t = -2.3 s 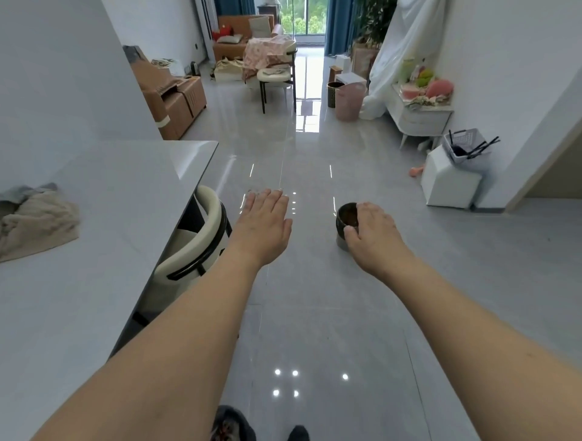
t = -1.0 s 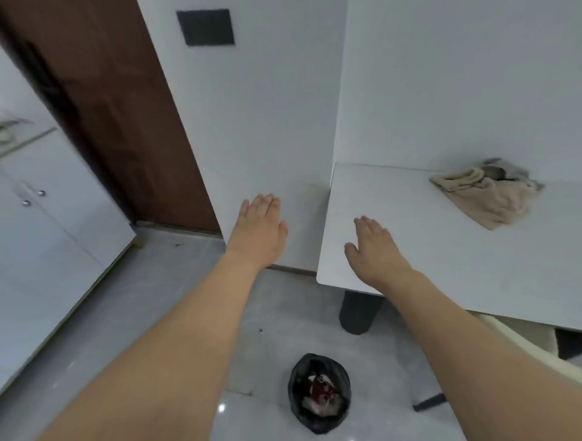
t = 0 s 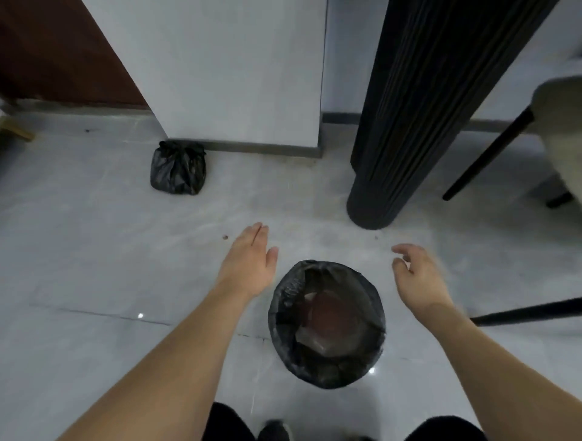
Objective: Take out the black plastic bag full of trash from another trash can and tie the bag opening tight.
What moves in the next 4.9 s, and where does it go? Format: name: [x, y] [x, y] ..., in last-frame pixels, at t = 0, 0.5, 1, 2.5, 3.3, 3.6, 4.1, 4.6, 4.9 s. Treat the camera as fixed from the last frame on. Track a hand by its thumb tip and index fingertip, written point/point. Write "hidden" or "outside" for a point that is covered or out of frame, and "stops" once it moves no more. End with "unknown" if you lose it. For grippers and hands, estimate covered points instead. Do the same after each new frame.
black plastic trash bag with red cans inside: [326, 324] [326, 324] [330, 324] [327, 315] [325, 325] [322, 325] [319, 329] [368, 316] [456, 312]
left hand: [274, 245]/[263, 222] [274, 286]/[271, 289] [276, 309]/[288, 322] [266, 297]/[274, 298] [278, 300]/[281, 302] [275, 296]/[280, 298] [270, 258]/[270, 264] [342, 197]/[339, 203] [479, 175]/[472, 197]
right hand: [398, 260]/[393, 249] [387, 305]/[385, 305] [368, 333]/[361, 337] [380, 318]/[369, 317] [381, 321]/[372, 318] [375, 325]/[361, 321] [374, 294]/[381, 304] [495, 250]/[491, 269] outside

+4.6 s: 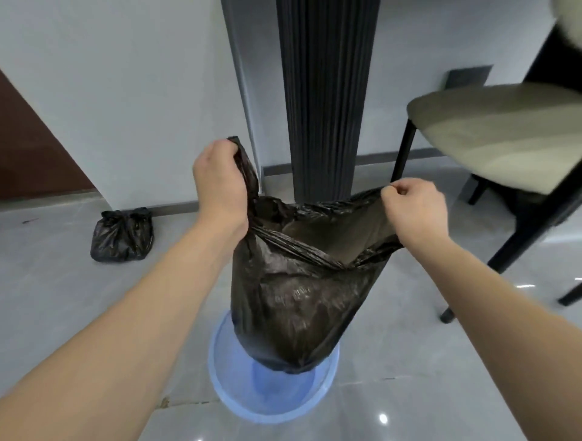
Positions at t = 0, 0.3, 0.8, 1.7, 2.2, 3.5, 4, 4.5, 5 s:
black plastic trash bag with red cans inside: [298, 282] [383, 257] [441, 323] [434, 346] [465, 388] [432, 340] [441, 331] [451, 341] [449, 355]
left hand: [233, 152]/[233, 159] [337, 108]/[335, 122] [386, 247]/[387, 221] [387, 304]/[389, 304] [401, 348]/[398, 349] [382, 315]/[377, 311] [386, 317]/[391, 308] [393, 337]/[405, 332] [406, 353]/[413, 360]
right hand: [395, 191]/[398, 209] [500, 184]/[493, 195] [520, 281]/[504, 279] [496, 331]/[489, 331] [509, 393]/[522, 402] [482, 329]/[471, 341] [508, 316]/[507, 330] [503, 318]/[508, 323] [478, 313]/[488, 300]

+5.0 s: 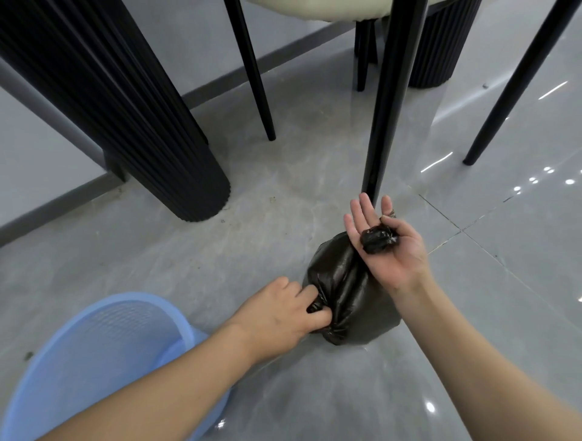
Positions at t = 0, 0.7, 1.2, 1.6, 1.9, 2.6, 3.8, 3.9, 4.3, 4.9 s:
black plastic trash bag with red cans inside: [353, 289] [329, 288] [321, 292] [322, 298] [323, 292] [311, 292] [303, 297] [304, 288] stops
left hand: [298, 315]/[316, 314] [264, 291]/[259, 286] [274, 237]/[279, 236] [290, 237]/[297, 236] [286, 231]/[296, 233] [280, 241]/[292, 244] [279, 247]/[292, 247] [279, 247]/[295, 246] [273, 249]/[290, 250] [275, 241]/[286, 243]
right hand: [373, 220]/[381, 198] [319, 258]/[307, 249] [303, 248]/[298, 267] [307, 295]/[302, 295] [309, 273]/[318, 297] [310, 275]/[324, 273] [314, 272]/[327, 275] [315, 273]/[326, 278] [320, 268]/[322, 265] [319, 280]/[307, 259]

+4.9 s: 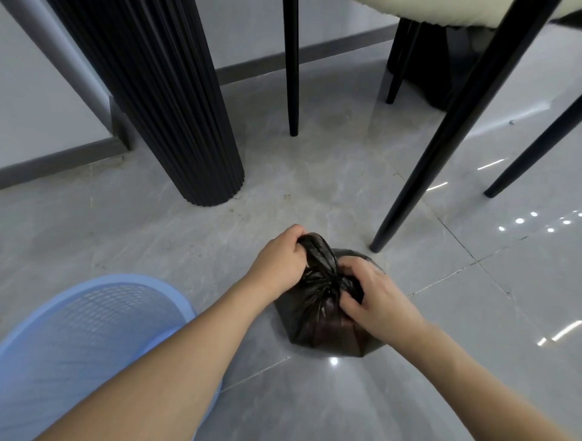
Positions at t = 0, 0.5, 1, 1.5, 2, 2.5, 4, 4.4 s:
black plastic trash bag with red cans inside: [326, 302] [330, 292] [336, 297] [336, 298] [348, 299] stops
left hand: [298, 242]/[310, 247] [308, 233]/[323, 231] [322, 230]/[326, 240] [340, 259]/[332, 224] [341, 269]/[340, 263] [326, 257]/[331, 252] [328, 260]/[324, 265] [317, 268]/[325, 274]
right hand: [342, 292]/[332, 268] [368, 281]/[345, 239] [357, 278]/[345, 265] [368, 260]/[357, 259] [363, 274]/[359, 279] [358, 270]/[357, 278] [373, 261]/[367, 257] [367, 263]/[366, 257]

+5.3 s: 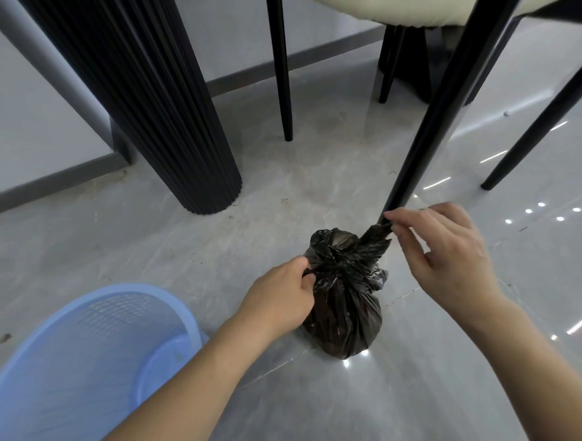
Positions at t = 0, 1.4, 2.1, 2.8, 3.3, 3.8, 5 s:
black plastic trash bag with red cans inside: [344, 294] [337, 296] [350, 278] [344, 288] [328, 312] [328, 315] [345, 314]
left hand: [314, 269]/[310, 284] [316, 287]/[297, 303] [315, 301]/[300, 304] [307, 284]/[306, 283] [307, 260]/[320, 265] [321, 269]/[323, 271] [334, 287]/[328, 289]
right hand: [403, 222]/[394, 215] [355, 279]/[394, 288] [385, 239]/[375, 250] [337, 278]/[343, 302] [339, 300]/[351, 303] [350, 285]/[346, 277] [360, 279]/[343, 259]

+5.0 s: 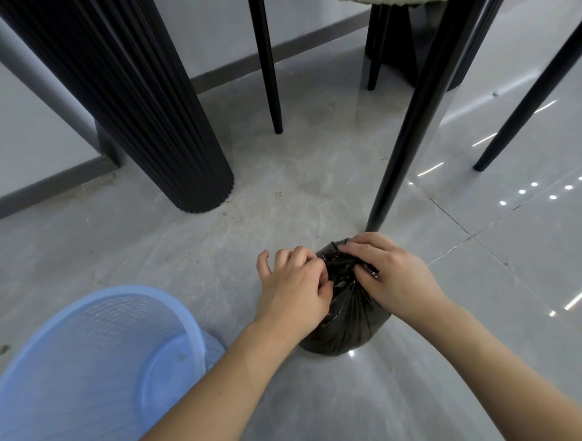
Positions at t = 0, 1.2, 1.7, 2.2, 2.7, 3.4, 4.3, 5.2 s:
black plastic trash bag with red cans inside: [344, 302] [340, 304] [342, 312] [341, 303] [340, 303] [346, 292] [347, 294] [335, 293]
left hand: [331, 275]/[325, 278] [311, 272]/[308, 271] [314, 265]/[314, 265] [308, 265]/[315, 266] [309, 272]/[314, 262] [329, 287]/[322, 282] [310, 258]/[319, 256] [292, 296]/[296, 302]
right hand: [357, 266]/[339, 247] [352, 281]/[367, 289] [352, 273]/[375, 275] [349, 260]/[361, 265] [366, 256]/[339, 267] [354, 262]/[351, 263] [364, 244]/[354, 242] [375, 240]/[366, 238]

